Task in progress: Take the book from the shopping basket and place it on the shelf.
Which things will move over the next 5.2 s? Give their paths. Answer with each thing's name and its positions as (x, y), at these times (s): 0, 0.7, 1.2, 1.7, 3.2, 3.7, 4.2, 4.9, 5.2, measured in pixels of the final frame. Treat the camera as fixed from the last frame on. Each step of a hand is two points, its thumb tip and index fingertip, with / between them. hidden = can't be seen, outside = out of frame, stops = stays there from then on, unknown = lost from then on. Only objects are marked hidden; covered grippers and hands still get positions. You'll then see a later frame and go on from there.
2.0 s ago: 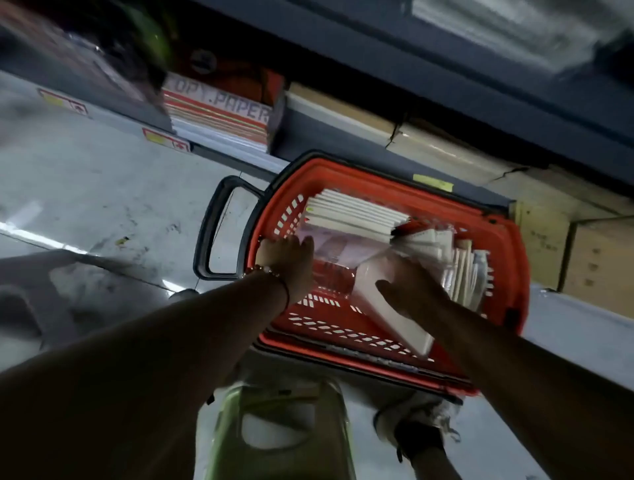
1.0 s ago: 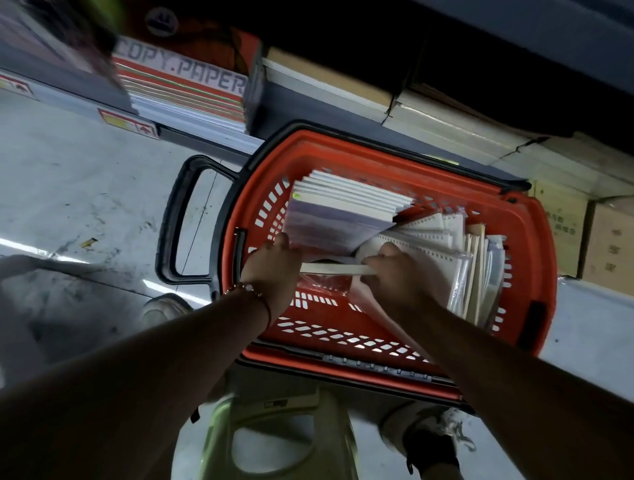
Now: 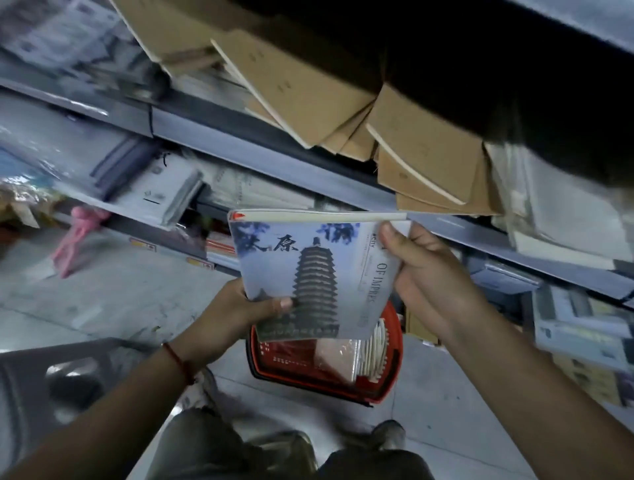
thick blue twin-pagoda book: (317, 275) outside hidden hidden hidden hidden hidden hidden hidden
purple and white university book: (303, 313) (303, 313) (303, 313) (303, 313) (303, 313) (303, 313) (303, 313) (308, 320) (295, 334)
right hand: (380, 231)/(364, 229) (625, 84)/outside unknown

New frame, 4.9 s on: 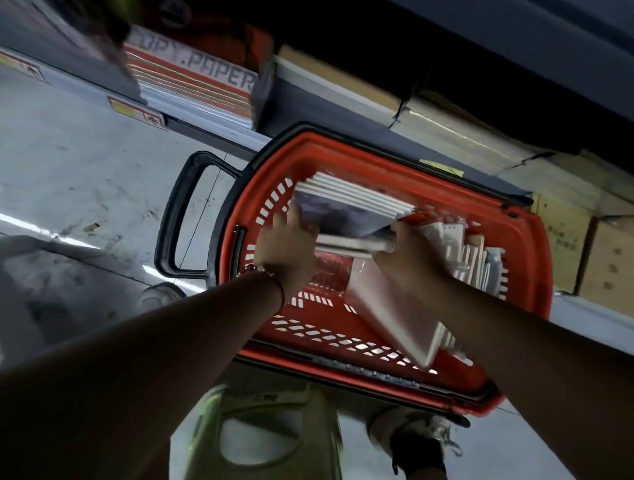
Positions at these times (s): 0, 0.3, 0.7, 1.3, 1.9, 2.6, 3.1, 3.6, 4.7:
purple and white university book: (347, 244) (317, 268) (341, 280) hidden hidden hidden hidden hidden hidden
left hand: (307, 243)/(309, 222) (286, 288)/(311, 256) (295, 271)/(316, 256) unknown
right hand: (376, 252)/(386, 230) (335, 308)/(346, 277) (352, 293)/(361, 273) unknown

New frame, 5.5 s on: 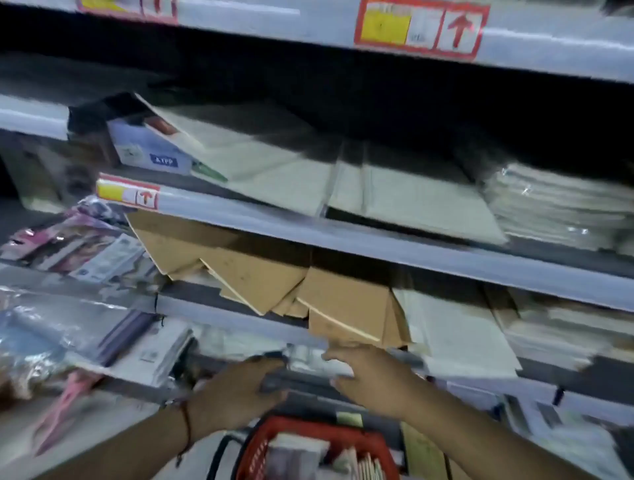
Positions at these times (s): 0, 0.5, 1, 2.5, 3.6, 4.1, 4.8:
thin blue twin-pagoda book: (292, 462) (292, 462) (292, 462) (275, 462) (100, 240) outside outside
right hand: (331, 375)/(322, 356) outside outside (294, 465)/(294, 460) (123, 270)/(124, 246) outside outside

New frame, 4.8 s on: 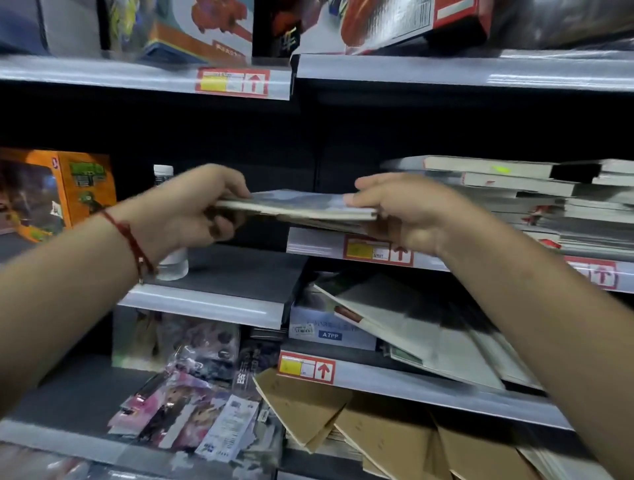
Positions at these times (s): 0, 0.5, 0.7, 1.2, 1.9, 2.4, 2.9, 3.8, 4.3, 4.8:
left hand: (245, 202)/(243, 198) (277, 195)/(274, 194) (288, 196)/(282, 214) (264, 255)/(257, 247) outside outside outside outside outside outside
right hand: (342, 204)/(347, 186) (334, 193)/(352, 225) (346, 198)/(348, 210) (356, 265)/(349, 252) outside outside outside outside outside outside

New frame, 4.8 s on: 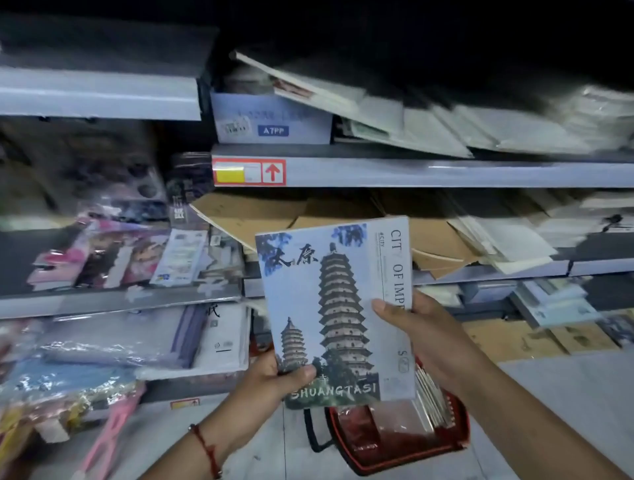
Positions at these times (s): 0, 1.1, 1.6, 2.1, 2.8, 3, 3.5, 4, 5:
thin blue twin-pagoda book: (337, 312) outside outside outside outside stops
left hand: (319, 370)/(316, 356) outside outside outside (338, 156)/(329, 159) (349, 300)/(347, 284) (339, 416)/(330, 411) (352, 399)/(349, 396) (355, 388)/(355, 388)
right hand: (373, 304)/(365, 286) outside outside outside (425, 129)/(416, 135) (411, 292)/(406, 278) (422, 414)/(423, 409) (393, 402)/(394, 392) (384, 399)/(391, 388)

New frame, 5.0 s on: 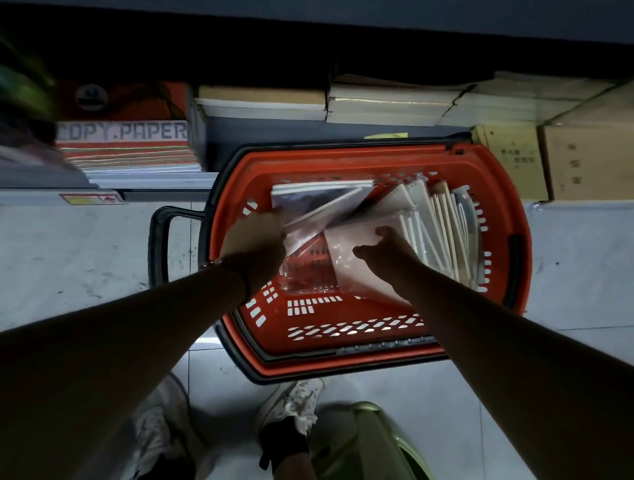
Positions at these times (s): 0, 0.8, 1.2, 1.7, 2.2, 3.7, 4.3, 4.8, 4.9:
book with gold-tipped pagoda cover: (315, 223) (205, 248) hidden hidden hidden hidden hidden hidden hidden
right hand: (354, 246)/(377, 226) (369, 237)/(325, 188) unknown

